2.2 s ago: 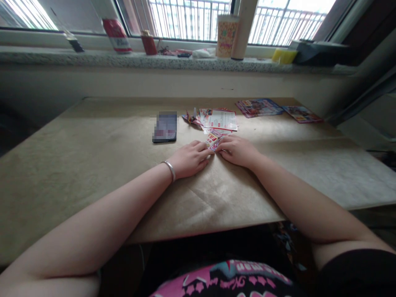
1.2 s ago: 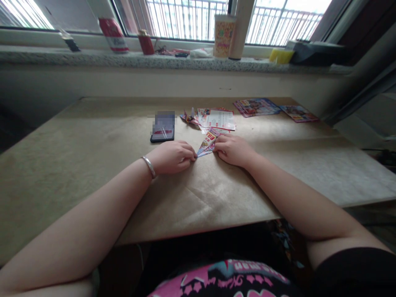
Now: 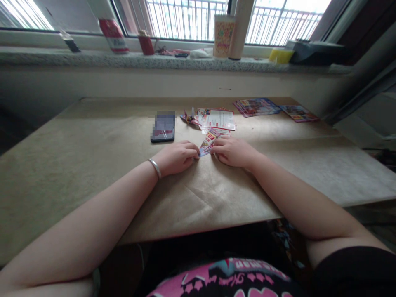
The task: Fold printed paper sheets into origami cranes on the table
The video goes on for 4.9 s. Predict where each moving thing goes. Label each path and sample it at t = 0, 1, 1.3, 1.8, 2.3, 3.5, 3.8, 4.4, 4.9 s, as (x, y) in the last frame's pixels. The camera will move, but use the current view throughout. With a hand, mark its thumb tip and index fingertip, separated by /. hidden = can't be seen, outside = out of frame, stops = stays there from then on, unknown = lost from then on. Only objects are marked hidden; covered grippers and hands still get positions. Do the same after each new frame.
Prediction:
printed origami paper sheet: (209, 143) (213, 142) (214, 142) (211, 146) (210, 152) (209, 158) (209, 156) (209, 153) (207, 150)
left hand: (191, 158)/(198, 162) (185, 158)/(194, 164) (186, 158)/(194, 160) (192, 156)/(201, 155) (198, 159)/(206, 152) (200, 160)/(202, 139) (195, 149)/(198, 139) (191, 160)/(192, 163) (189, 155)/(187, 156)
right hand: (217, 154)/(211, 154) (237, 145)/(236, 147) (235, 138)/(235, 138) (223, 146)/(216, 137) (220, 146)/(212, 137) (216, 157)/(210, 148) (216, 156)/(209, 148) (222, 154)/(217, 149) (221, 165)/(218, 155)

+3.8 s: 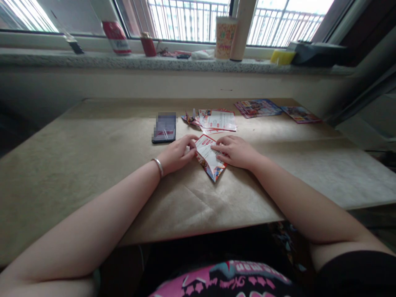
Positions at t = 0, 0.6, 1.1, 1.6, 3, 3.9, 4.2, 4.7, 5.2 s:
printed origami paper sheet: (210, 157) (210, 154) (208, 151) (205, 146) (206, 146) (205, 144) stops
left hand: (196, 150)/(199, 139) (192, 161)/(193, 164) (190, 156)/(188, 157) (191, 154)/(188, 156) (186, 148)/(178, 153) (194, 155)/(196, 156) (196, 162)/(197, 157) (203, 163)/(198, 162) (198, 157)/(193, 160)
right hand: (217, 157)/(210, 149) (223, 155)/(218, 150) (222, 166)/(220, 156) (227, 160)/(221, 158) (227, 149)/(232, 151) (223, 156)/(219, 158) stops

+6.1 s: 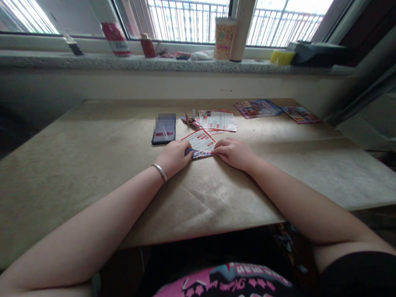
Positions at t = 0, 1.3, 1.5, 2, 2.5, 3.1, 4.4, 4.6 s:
left hand: (193, 152)/(190, 153) (200, 155)/(206, 152) (199, 156)/(205, 153) (199, 156)/(205, 151) (203, 159)/(204, 150) (208, 162)/(211, 149) (209, 162)/(211, 148) (209, 163)/(215, 150)
right hand: (217, 154)/(212, 155) (221, 151)/(217, 151) (221, 151)/(217, 151) (221, 151)/(219, 152) (221, 151)/(219, 152) (230, 149)/(223, 152) (232, 152)/(228, 154) (235, 152)/(230, 154)

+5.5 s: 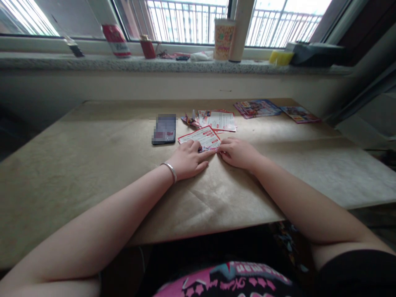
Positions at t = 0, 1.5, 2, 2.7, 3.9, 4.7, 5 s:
left hand: (208, 163)/(215, 151) (189, 156)/(186, 159) (197, 153)/(196, 153) (206, 154)/(201, 156) (198, 148)/(195, 149) (206, 151)/(201, 154) (204, 151)/(200, 153)
right hand: (222, 153)/(218, 155) (225, 153)/(220, 155) (217, 152)/(215, 151) (213, 155)/(212, 156) (231, 144)/(230, 144) (213, 152)/(214, 154) (218, 151)/(218, 153)

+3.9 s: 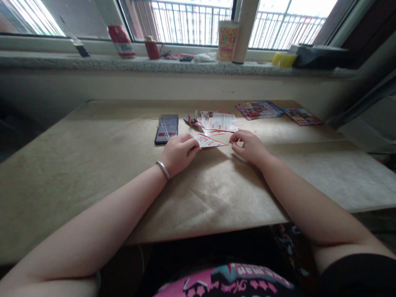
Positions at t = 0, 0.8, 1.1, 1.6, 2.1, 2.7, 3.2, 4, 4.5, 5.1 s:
printed origami paper sheet: (207, 142) (209, 143) (211, 143) (214, 141) (212, 145) (213, 156) (215, 158) (214, 154) (213, 151) (213, 148)
left hand: (200, 148)/(196, 150) (208, 152)/(203, 154) (206, 151)/(201, 153) (200, 150)/(195, 151) (205, 160)/(211, 157) (204, 160)/(207, 158) (204, 164)/(213, 163) (204, 168)/(207, 160) (200, 157)/(203, 156) (200, 157)/(203, 156)
right hand: (233, 145)/(231, 145) (214, 153)/(215, 154) (220, 152)/(219, 154) (230, 151)/(229, 152) (224, 151)/(222, 153) (228, 144)/(223, 142) (226, 146)/(221, 143) (223, 154)/(218, 151) (221, 166)/(215, 155) (221, 160)/(216, 159)

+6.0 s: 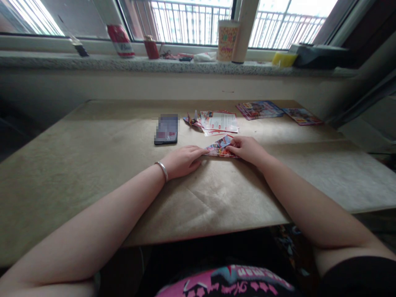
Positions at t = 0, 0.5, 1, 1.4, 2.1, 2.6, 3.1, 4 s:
right hand: (227, 148)/(232, 151) (227, 143)/(228, 141) (221, 150)/(221, 151) (220, 149)/(222, 150) (222, 151)/(229, 153) (222, 151)/(230, 153) (217, 153)/(223, 152) (217, 152)/(223, 154)

